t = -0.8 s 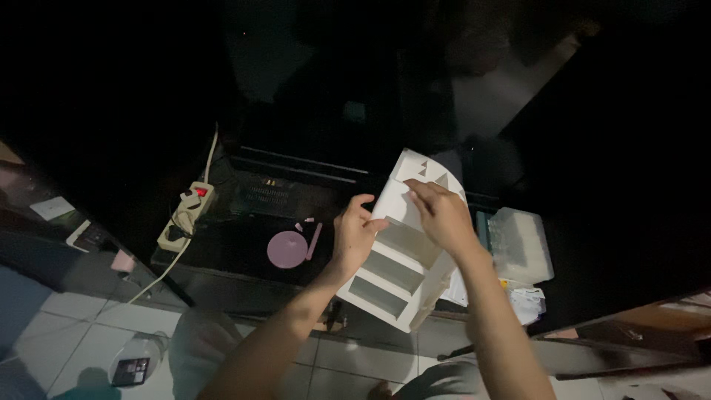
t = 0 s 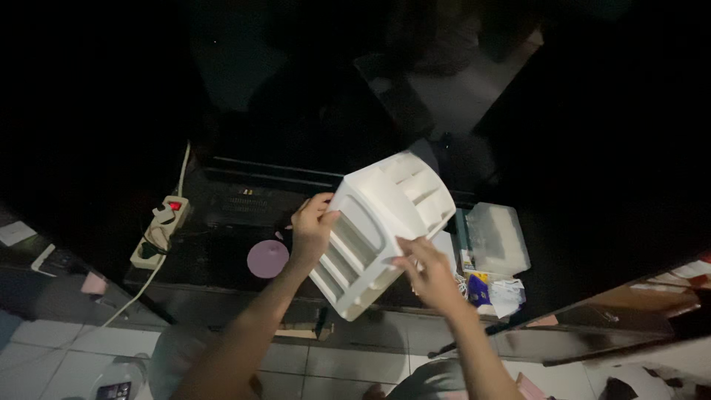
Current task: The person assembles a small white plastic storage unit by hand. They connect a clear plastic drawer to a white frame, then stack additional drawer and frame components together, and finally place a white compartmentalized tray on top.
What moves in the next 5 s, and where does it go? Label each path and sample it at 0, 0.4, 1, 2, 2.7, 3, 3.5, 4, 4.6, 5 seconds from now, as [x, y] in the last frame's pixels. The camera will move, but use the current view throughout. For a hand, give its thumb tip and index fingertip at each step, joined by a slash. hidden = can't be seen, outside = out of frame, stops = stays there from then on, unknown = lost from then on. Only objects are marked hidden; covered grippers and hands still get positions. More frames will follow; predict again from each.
white plastic drawer unit with compartment tray: [378, 233] [380, 229] [379, 225] [343, 222] [345, 222] [354, 226] [352, 223] [349, 227] [360, 219] [359, 208]
left hand: [336, 211]/[332, 195] [318, 205]/[314, 195] [332, 244]/[324, 223] [361, 256]/[355, 260] [356, 257]/[352, 260] [347, 256]/[346, 258] [333, 245]/[324, 254] [330, 243]/[325, 254] [317, 174]/[308, 154] [317, 196]/[293, 182]
right hand: [396, 260]/[396, 242] [339, 254]/[346, 238] [429, 237]/[429, 231] [369, 264]/[366, 269] [390, 257]/[391, 261] [412, 246]/[413, 229] [405, 252]/[402, 248] [407, 226]/[404, 240] [368, 244]/[412, 239] [410, 211]/[417, 190]

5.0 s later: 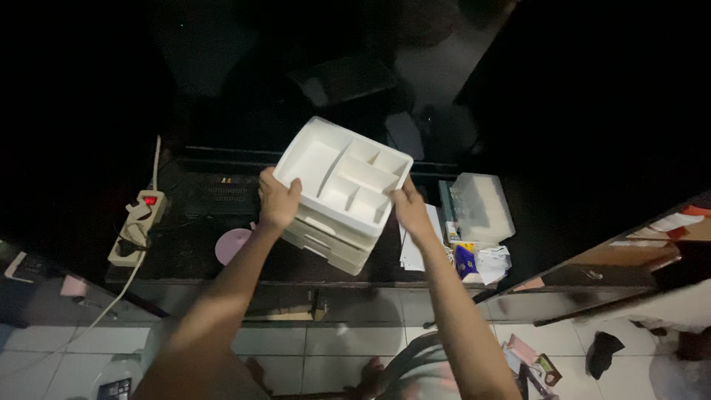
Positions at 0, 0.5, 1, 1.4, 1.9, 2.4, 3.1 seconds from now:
white plastic drawer unit with compartment tray: [342, 192] [350, 191] [346, 195] [346, 199] [348, 201] [350, 198] [426, 199]
stack of flat white panels: [418, 244] [418, 244] [419, 230] [418, 234] [411, 232] [411, 222] [494, 169]
left hand: [298, 182]/[273, 170] [311, 198]/[293, 190] [309, 201]/[285, 204] [309, 205]/[287, 205] [310, 207]/[283, 203] [312, 205]/[291, 190] [395, 205]/[375, 194]
right hand: [394, 191]/[401, 170] [432, 189]/[434, 190] [408, 256]/[449, 254] [403, 258]/[439, 258] [396, 254]/[416, 253] [415, 243]/[424, 238] [529, 216]/[562, 200]

